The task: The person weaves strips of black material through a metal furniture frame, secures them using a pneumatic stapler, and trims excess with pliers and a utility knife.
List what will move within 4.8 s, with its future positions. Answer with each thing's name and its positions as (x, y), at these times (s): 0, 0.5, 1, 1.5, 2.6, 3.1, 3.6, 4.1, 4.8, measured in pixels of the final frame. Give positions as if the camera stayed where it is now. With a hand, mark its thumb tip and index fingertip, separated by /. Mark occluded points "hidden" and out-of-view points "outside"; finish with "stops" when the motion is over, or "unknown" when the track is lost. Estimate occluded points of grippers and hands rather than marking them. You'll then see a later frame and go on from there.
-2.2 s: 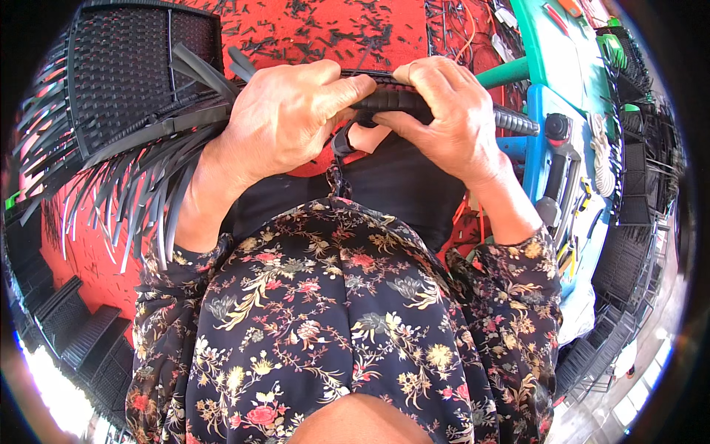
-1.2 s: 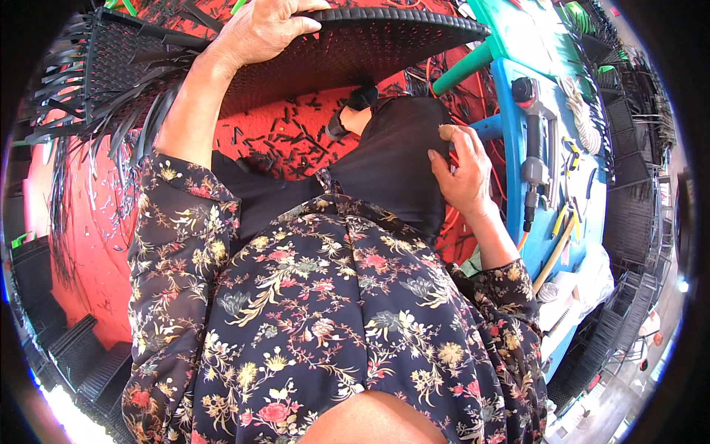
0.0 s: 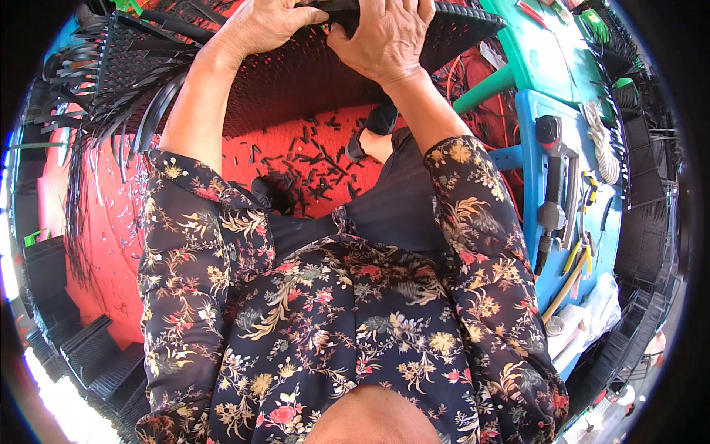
black woven furniture frame: (283, 72) (279, 77) (282, 81) (279, 83) (291, 64) (290, 69) (296, 73) (301, 75) (308, 81)
small flat metal blade: hidden hidden hidden hidden (369, 33) (360, 50) (365, 41) (372, 61) (374, 57)
left hand: (319, 18)/(330, 11) (313, 19)/(333, 17) (317, 18)/(327, 3) (315, 17)/(324, 3) outside (326, 1)/outside (333, 1)/outside (336, 4)/outside (342, 9)/outside
right hand: (339, 21)/outside (340, 31)/(351, 1) (335, 30)/outside (340, 38)/outside (346, 33)/(367, 38) (342, 51)/(361, 53) (352, 41)/(367, 43) (353, 64)/(370, 62) (352, 62)/(368, 58)

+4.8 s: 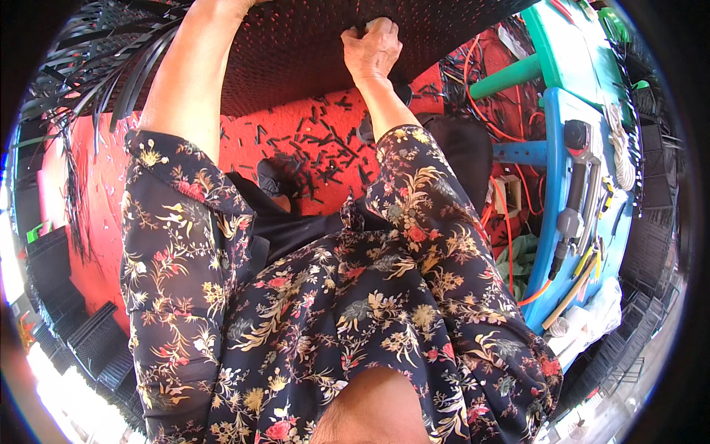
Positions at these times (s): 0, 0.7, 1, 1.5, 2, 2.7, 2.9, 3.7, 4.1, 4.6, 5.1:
black woven furniture frame: (294, 42) (275, 40) (268, 63) (230, 112) (254, 138) (254, 129) (254, 133) (255, 132) (265, 127) (273, 127) (276, 131)
black weaving strip: hidden hidden hidden (355, 47) (404, 135) (364, 184) (364, 162) (356, 109) (353, 126) stops
left hand: outside outside (353, 11)/outside (359, 99)/(369, 67) (370, 186)/(360, 171) (352, 172)/(345, 151) (353, 168)/(339, 154) (359, 165)/(346, 143) (354, 171)/(344, 149) (348, 173)/(356, 145) (350, 171)/(355, 143)
right hand: (347, 29)/(366, 26) outside outside (368, 60)/(362, 46) (390, 146)/(394, 155) (358, 202)/(372, 200) (361, 173)/(381, 180) (340, 89)/(358, 99) (335, 105)/(354, 115) (332, 110)/(353, 114) (336, 99)/(350, 113)

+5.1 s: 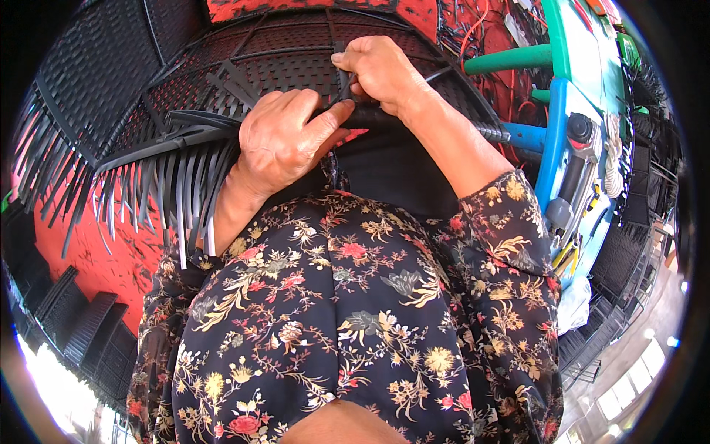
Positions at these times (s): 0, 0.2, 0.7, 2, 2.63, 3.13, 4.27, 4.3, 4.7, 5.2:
black woven furniture frame: (255, 83) (257, 80) (281, 69) (224, 95) (225, 97) (236, 97) (254, 93) (253, 93) (263, 82) (304, 38)
gray pneumatic stapler: (575, 172) (575, 172) (575, 172) (595, 176) (461, 124) (481, 121) (510, 113) (508, 112) (596, 159) (593, 187)
left hand: (334, 136)/(345, 104) (332, 134)/(346, 105) (328, 127)/(339, 98) (324, 131)/(333, 106) (332, 134)/(339, 107) (349, 140)/(358, 111) (377, 138)/(384, 119) (377, 138)/(384, 119) (370, 136)/(372, 111) (348, 107)/(347, 80)
right hand: (328, 56)/(341, 73) (321, 64)/(338, 75) (388, 55)/(408, 42) (582, 177)/(587, 176) (490, 209)/(471, 170) (507, 202)/(481, 166) (537, 162)/(509, 160) (536, 160)/(512, 164) (600, 174)/(591, 172) (579, 163)/(608, 161)

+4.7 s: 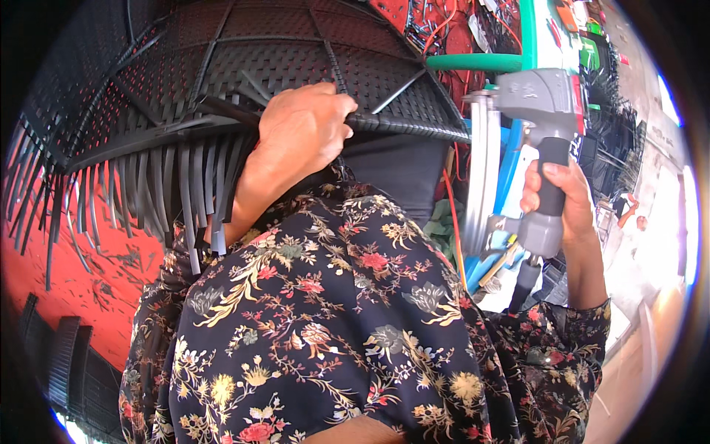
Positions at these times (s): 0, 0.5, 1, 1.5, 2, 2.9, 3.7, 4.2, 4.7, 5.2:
black woven furniture frame: (238, 78) (285, 35) (244, 45) (237, 49) outside outside (217, 46) (216, 58) (218, 60) (207, 65)
black weaving strip: hidden hidden hidden hidden hidden hidden (364, 87) (392, 79) (392, 123) (399, 133)
left hand: (343, 130)/(345, 108) (323, 104)/(322, 78) (315, 108)/(324, 81) (306, 107)/(322, 80) outside unknown
right hand: (546, 164)/(538, 162) (524, 145)/(551, 143) (462, 99)/(471, 72) (375, 158)/(371, 141) (359, 9)/outside outside (350, 105)/(361, 99) (358, 127)/(359, 107) (361, 124)/(365, 122) (362, 144)/(366, 146)

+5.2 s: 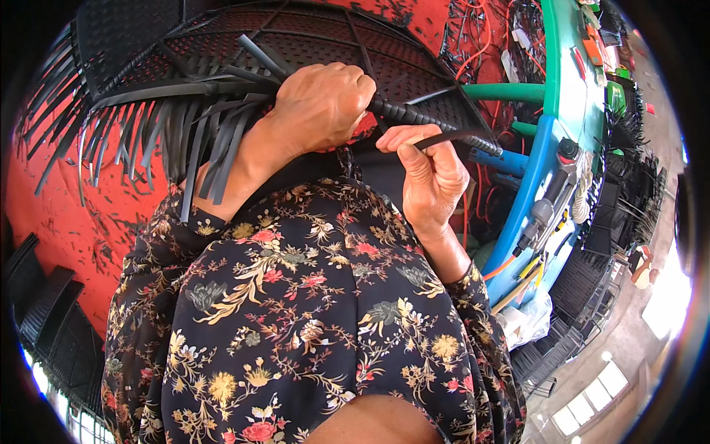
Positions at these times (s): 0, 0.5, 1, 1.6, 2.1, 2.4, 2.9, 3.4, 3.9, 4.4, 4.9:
black woven furniture frame: (266, 53) (264, 55) (272, 59) (271, 51) (275, 54) (282, 54) (282, 54) (274, 51) (270, 50) (268, 52) (299, 42)
black weaving strip: (433, 140) (442, 71) (394, 63) (424, 62) (370, 52) (359, 53) (344, 44) (337, 55) (337, 56) (350, 54) (365, 53)
left hand: (356, 109)/(352, 94) (368, 120)/(350, 101) (368, 111)/(350, 93) (365, 112)/(346, 98) (363, 115)/(345, 96) (361, 115)/(345, 97) (357, 112)/(346, 95) (349, 109)/(357, 87) (340, 106)/(357, 89) (352, 111)/(360, 89) (345, 111)/(351, 84)
right hand: (398, 145)/(402, 148) (404, 82)/(418, 103) (390, 41)/(397, 59) (414, 60)/(421, 79) (357, 43)/(361, 57) (344, 53)/(357, 64) (340, 66)/(363, 72) (341, 77)/(353, 77) (347, 76)/(353, 79) (342, 79)/(347, 74) (397, 62)/(414, 57)

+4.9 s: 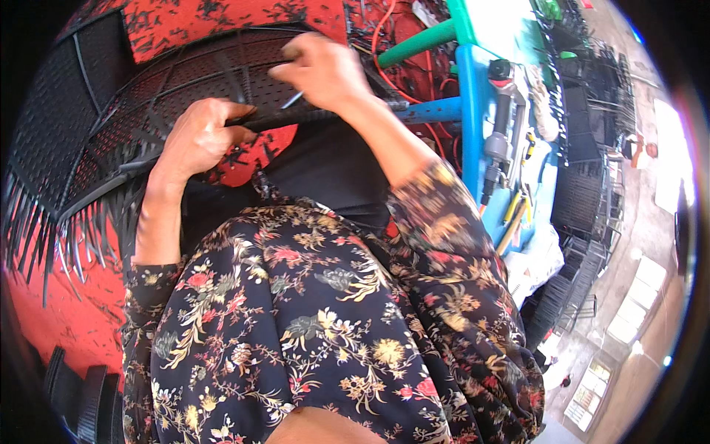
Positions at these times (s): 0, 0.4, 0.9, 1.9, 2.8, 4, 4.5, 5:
black woven furniture frame: (183, 100) (170, 118) (149, 128) (156, 134) (171, 130) (165, 124) (163, 116) (159, 115)
gray pneumatic stapler: (500, 117) (507, 118) (512, 119) (366, 94) (372, 82) (342, 82) (531, 105) (507, 109)
black weaving strip: (242, 78) (228, 87) (224, 82) (237, 78) (254, 74) (254, 68) (238, 75) (230, 77)
left hand: (245, 138)/(245, 110) (250, 138)/(251, 116) (250, 138)/(251, 116) (267, 137)/(270, 117) (283, 141)/(282, 121) (276, 137)/(277, 112) (255, 135)/(255, 109) (243, 133)/(243, 110)
right hand: (274, 71)/(294, 56) (501, 124)/(532, 128) (500, 116)/(501, 119) (402, 166)/(377, 144) (424, 131)/(383, 126) (376, 114)/(368, 128) (519, 107)/(524, 104) (497, 102)/(529, 89)

